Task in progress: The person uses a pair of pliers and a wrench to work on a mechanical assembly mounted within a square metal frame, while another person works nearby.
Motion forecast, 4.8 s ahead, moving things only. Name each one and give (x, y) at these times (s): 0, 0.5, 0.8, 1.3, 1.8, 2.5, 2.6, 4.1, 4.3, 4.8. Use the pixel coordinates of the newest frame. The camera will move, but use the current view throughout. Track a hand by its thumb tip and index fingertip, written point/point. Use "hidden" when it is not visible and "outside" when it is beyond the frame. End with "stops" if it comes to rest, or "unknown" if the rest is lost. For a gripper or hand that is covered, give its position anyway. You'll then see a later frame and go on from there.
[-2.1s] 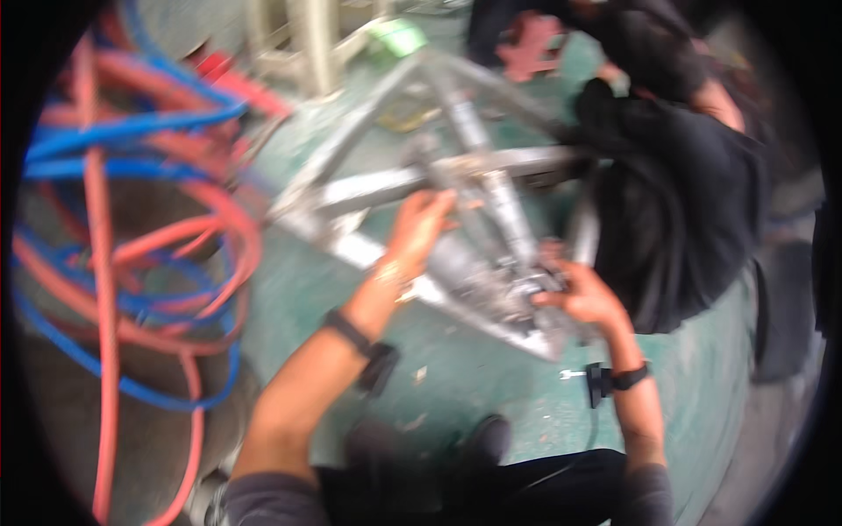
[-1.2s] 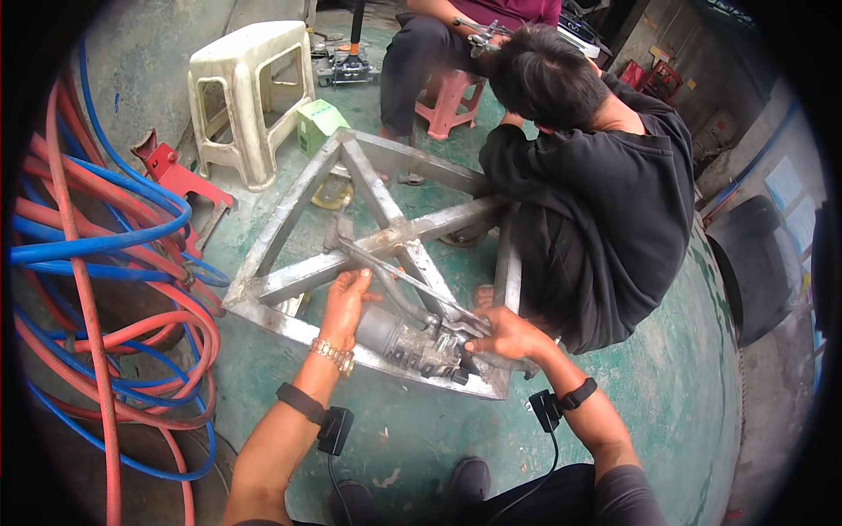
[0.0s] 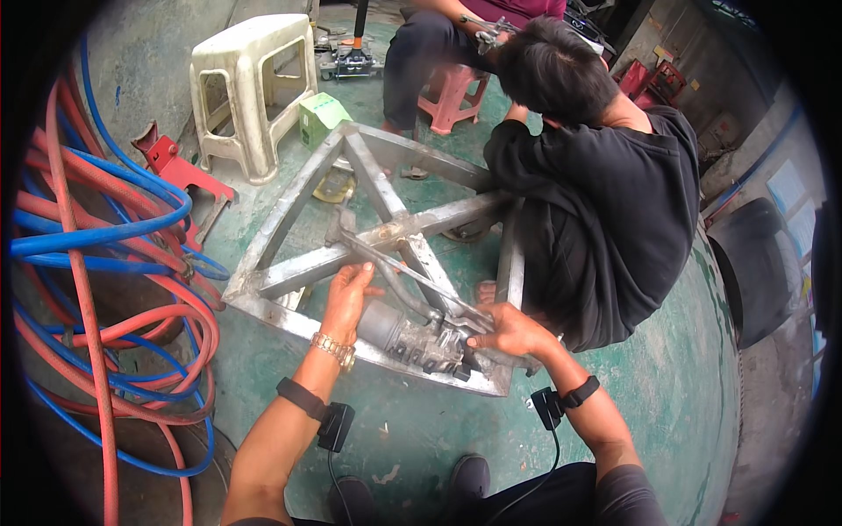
left hand: (369, 261)/(373, 267) (369, 261)/(373, 267) (369, 261)/(373, 267) (369, 261)/(372, 267) (369, 261)/(373, 267) (370, 261)/(372, 266) (370, 261)/(372, 266) (341, 255)/(342, 255) (361, 290)/(355, 281) (373, 296)/(366, 291)

